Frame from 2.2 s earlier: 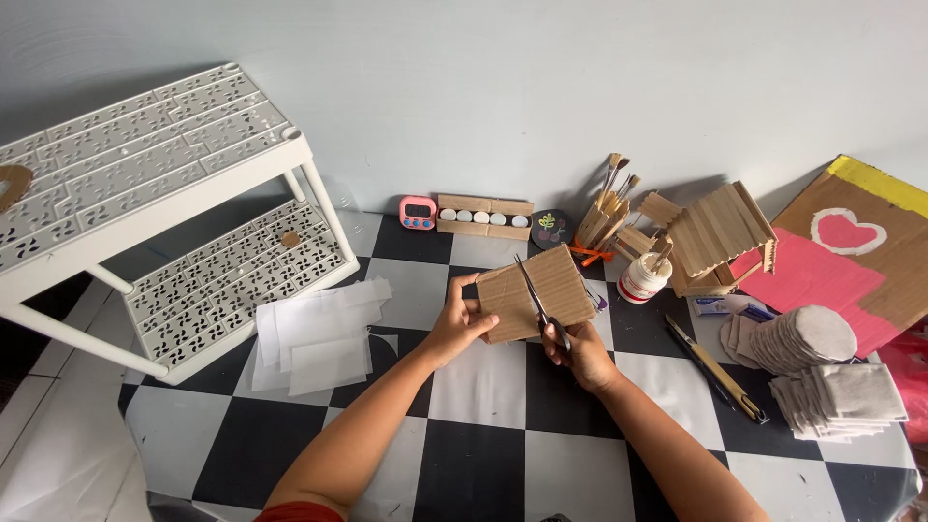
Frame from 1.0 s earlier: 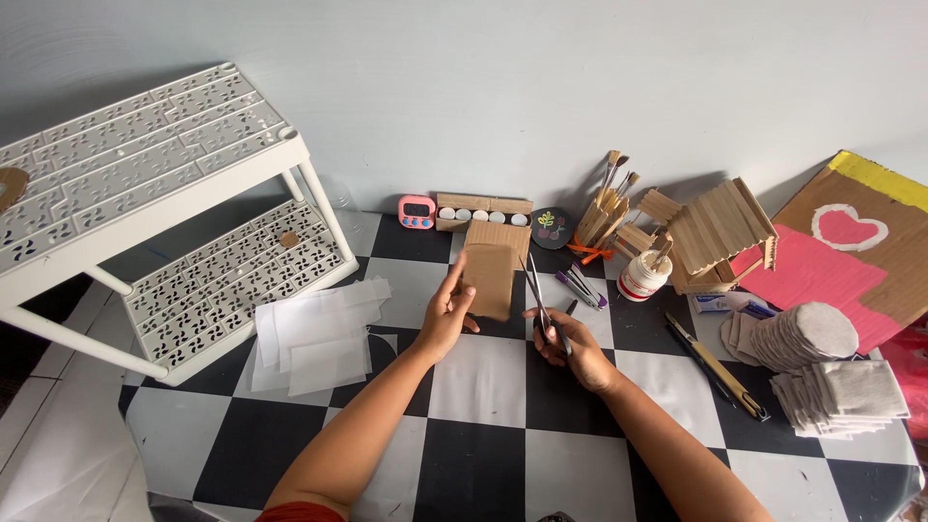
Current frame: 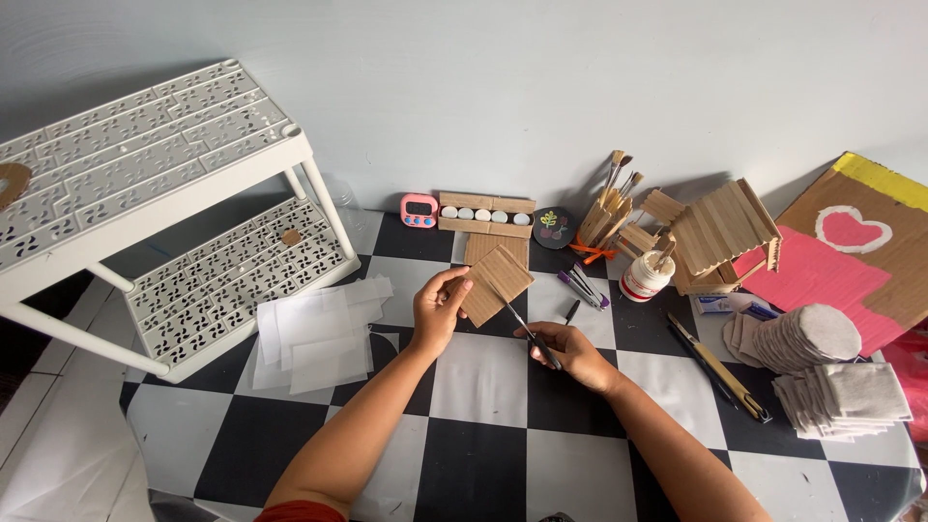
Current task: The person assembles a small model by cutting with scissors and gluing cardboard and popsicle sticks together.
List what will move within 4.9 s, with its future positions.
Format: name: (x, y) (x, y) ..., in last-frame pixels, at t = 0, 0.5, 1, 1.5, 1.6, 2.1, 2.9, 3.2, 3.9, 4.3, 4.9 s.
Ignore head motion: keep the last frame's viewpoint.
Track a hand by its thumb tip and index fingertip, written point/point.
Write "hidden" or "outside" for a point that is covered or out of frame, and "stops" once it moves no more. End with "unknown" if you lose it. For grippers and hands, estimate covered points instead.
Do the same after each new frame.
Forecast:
black-handled scissors: (528, 331) (528, 331) (528, 330) (530, 331) (530, 331) (532, 333) (531, 332) (530, 330) (545, 310) (556, 302) (580, 287)
plain brown cardboard piece: (484, 294) (485, 295) (485, 295) (485, 296) (485, 296) (491, 304) (496, 313) (495, 309) (486, 305) (518, 318) (524, 296)
left hand: (470, 283)/(468, 271) (469, 283)/(468, 270) (470, 282)/(468, 269) (471, 284)/(469, 270) (471, 285)/(469, 271) (479, 291)/(478, 278) (487, 297)/(472, 285) (487, 295)/(474, 281) (476, 288)/(476, 280) (497, 304)/(509, 291) (488, 293)/(490, 292)
right hand: (528, 350)/(517, 333) (528, 350)/(517, 333) (528, 350)/(517, 334) (531, 349)/(521, 332) (531, 349)/(521, 332) (531, 347)/(522, 335) (531, 347)/(521, 333) (530, 347)/(522, 334) (539, 325)/(531, 312) (537, 329)/(543, 305) (554, 306)/(564, 283)

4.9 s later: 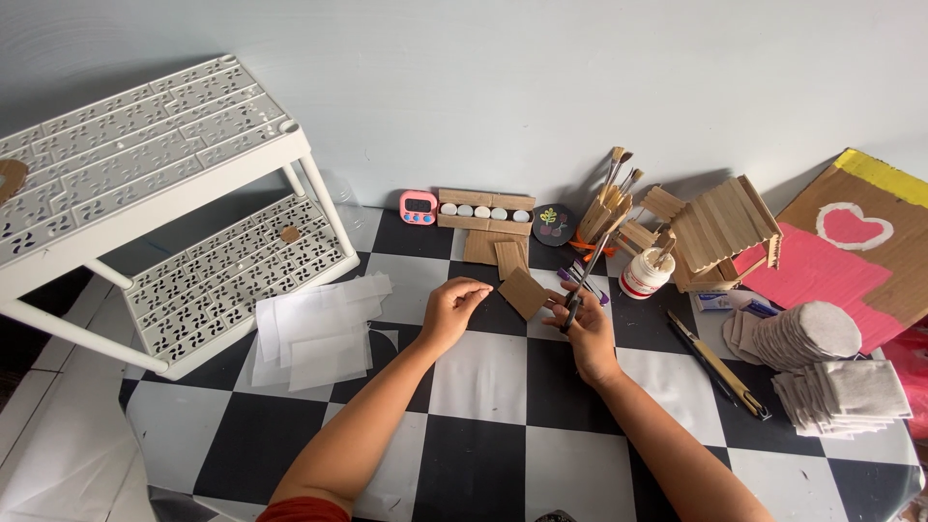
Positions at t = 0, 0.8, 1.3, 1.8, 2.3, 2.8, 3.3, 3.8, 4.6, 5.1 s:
black-handled scissors: (580, 286) (572, 296) (563, 297) (557, 301) (539, 312) (526, 320) stops
plain brown cardboard piece: (484, 246) (484, 246) (489, 249) (478, 243) (458, 240) (471, 246) (485, 267) (486, 269) (489, 277) (496, 286)
left hand: (488, 292)/(490, 291) (472, 269)/(480, 255) (484, 265)/(462, 245) (451, 256)/(441, 241) (451, 273)/(416, 244) (457, 270)/(434, 245) (488, 290)/(464, 258) (488, 290)/(465, 258) (492, 296)/(473, 264) (501, 303)/(484, 268)
right hand: (554, 305)/(563, 282) (551, 312)/(563, 286) (543, 317)/(552, 289) (542, 319)/(547, 291) (530, 333)/(524, 312) (522, 336)/(514, 324) (524, 338)/(515, 324) (525, 335)/(516, 319) stops

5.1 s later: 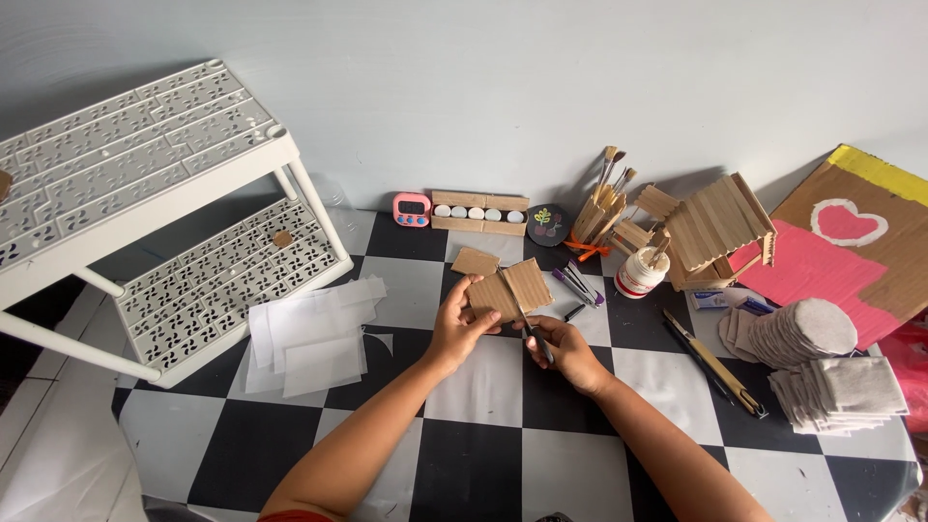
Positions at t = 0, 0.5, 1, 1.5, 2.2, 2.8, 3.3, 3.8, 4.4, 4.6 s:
black-handled scissors: (526, 323) (527, 323) (597, 293) (616, 302) (625, 319) stops
plain brown cardboard piece: (492, 299) (483, 292) (475, 288) (476, 291) (466, 288) (476, 286) (488, 302) (500, 303) (497, 313) (499, 317)
cardboard piece with blue print: hidden (513, 270) (513, 270) (513, 270) (511, 276) (519, 288) (502, 323) (502, 323) hidden hidden
left hand: (498, 311)/(480, 276) (489, 303)/(465, 268) (470, 294)/(468, 287) (470, 293)/(474, 291) (468, 295)/(465, 292) (466, 290)/(472, 286) (478, 306)/(483, 304) (486, 307)/(489, 307) (486, 312)/(484, 311) (490, 313)/(481, 311)
right hand: (524, 337)/(516, 326) (531, 341)/(520, 322) (605, 312)/(610, 302) (620, 315)/(625, 313) (504, 293)/(512, 263) (526, 275)/(522, 265) (523, 305)/(504, 277) (515, 290)/(503, 277) (493, 309)/(488, 307) (495, 309)/(491, 313)

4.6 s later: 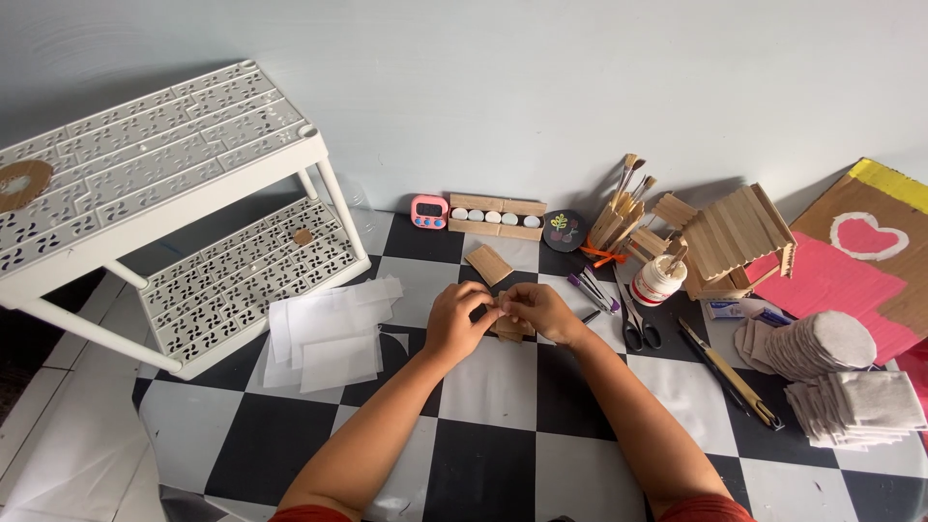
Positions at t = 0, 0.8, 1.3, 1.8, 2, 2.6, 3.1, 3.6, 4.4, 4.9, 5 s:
plain brown cardboard piece: (509, 332) (509, 332) (509, 332) (509, 332) (509, 332) (509, 332) (499, 313) (497, 297) (492, 295) (497, 295) (487, 295)
plain brown cardboard piece: (489, 265) (489, 265) (489, 265) (487, 269) (482, 268) (498, 298) (497, 296) (497, 288) (492, 286) (495, 289) (485, 291)
plain brown cardboard piece: (510, 315) (507, 316) (512, 317) (508, 311) (508, 311) (507, 305) (499, 301) (497, 291) (493, 288) (498, 290) (488, 291)
cardboard piece with blue print: hidden hidden hidden hidden hidden (506, 318) (499, 308) (496, 294) (492, 293) (494, 296) (482, 299)
left hand: (501, 310)/(492, 308) (498, 303)/(492, 301) (481, 288)/(476, 276) (482, 274)/(462, 253) (478, 276)/(461, 258) (489, 305)/(489, 278) (481, 306)/(482, 280) (486, 306)/(490, 269) (487, 309)/(484, 265) (484, 306)/(484, 266) (476, 306)/(479, 266)
right hand: (506, 308)/(502, 311) (510, 295)/(509, 312) (521, 324)/(543, 336) (528, 334)/(537, 352) (516, 334)/(514, 334) (518, 307)/(531, 311) (507, 316)/(507, 292) (518, 304)/(517, 273) (517, 308)/(491, 271) (513, 299)/(513, 271) (502, 299)/(504, 276)

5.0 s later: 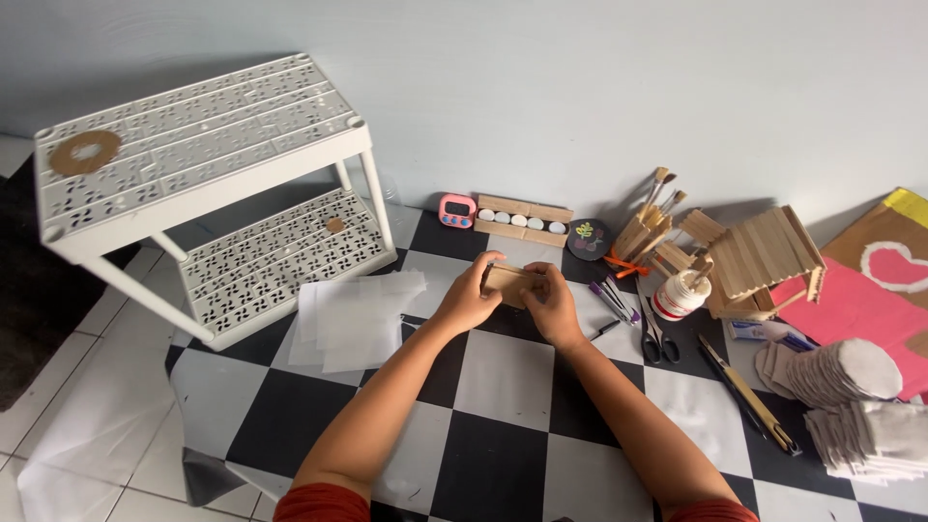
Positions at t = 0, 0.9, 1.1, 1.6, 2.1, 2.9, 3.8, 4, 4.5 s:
plain brown cardboard piece: (512, 286) (368, 310) stops
plain brown cardboard piece: (509, 283) (345, 312) (343, 313) (349, 296) (364, 277) (394, 254) (336, 270) (330, 269) (340, 267)
plain brown cardboard piece: (510, 284) (345, 316) (345, 316) hidden hidden hidden hidden hidden hidden
cardboard piece with blue print: (510, 286) (324, 321) (324, 321) (324, 321) (324, 321) (324, 321) (404, 294) (380, 288) (340, 321)
white translucent paper sheet: (358, 303) (358, 303) (358, 303) (362, 301) (386, 290) (462, 255) (356, 313) (356, 313) (366, 323)
left hand: (497, 298)/(503, 259) (332, 328)/(323, 300) (332, 328)/(322, 302) (332, 308)/(327, 290) (348, 290)/(345, 277) (388, 269)/(382, 257) (329, 286)/(323, 276) (326, 287)/(320, 277) (334, 283)/(331, 275)
right hand: (523, 295)/(526, 272) (388, 296)/(376, 270) (382, 298)/(376, 273) (387, 273)/(382, 252) (407, 273)/(402, 265) (492, 261)/(496, 253) (417, 286)/(419, 261) (402, 278)/(402, 258) (385, 304)/(378, 303)

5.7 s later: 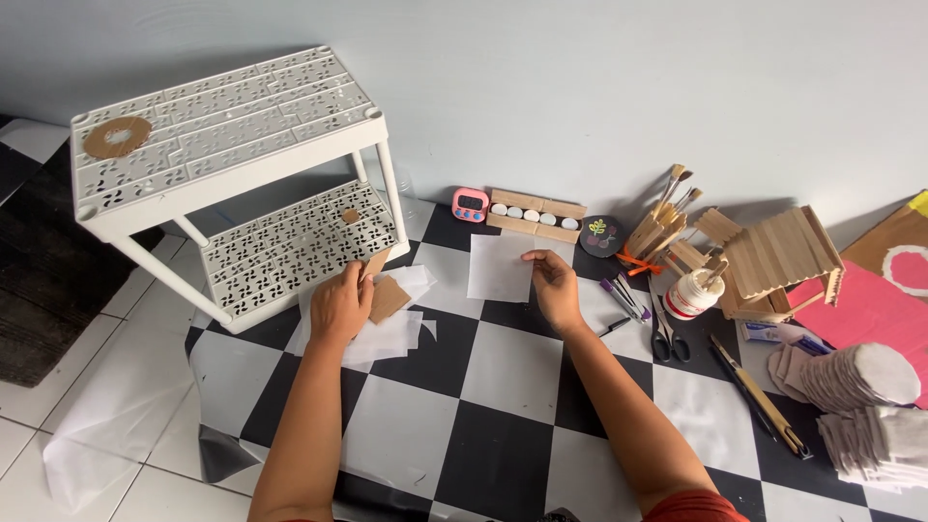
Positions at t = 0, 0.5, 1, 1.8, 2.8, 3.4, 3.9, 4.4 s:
plain brown cardboard piece: (374, 265) (337, 262) (356, 300) stops
cardboard piece with blue print: hidden (361, 294) (484, 267) (542, 275) (538, 276) (541, 279) (535, 273) (544, 280)
white translucent paper sheet: (500, 268) (526, 281) (541, 277) (549, 261) (546, 272) stops
left hand: (370, 278)/(360, 269) (340, 272)/(330, 268) (480, 280)/(471, 273) (525, 276)/(524, 273) (530, 285)/(515, 246) (538, 299)/(527, 260) (531, 270)/(521, 268) (538, 287)/(529, 276)
right hand: (535, 274)/(521, 259) (560, 291)/(547, 272) (565, 286)/(578, 253) (570, 275)/(575, 263) (556, 276)/(558, 269) (544, 280)/(554, 279) (560, 272)/(569, 277) (550, 279)/(560, 282)

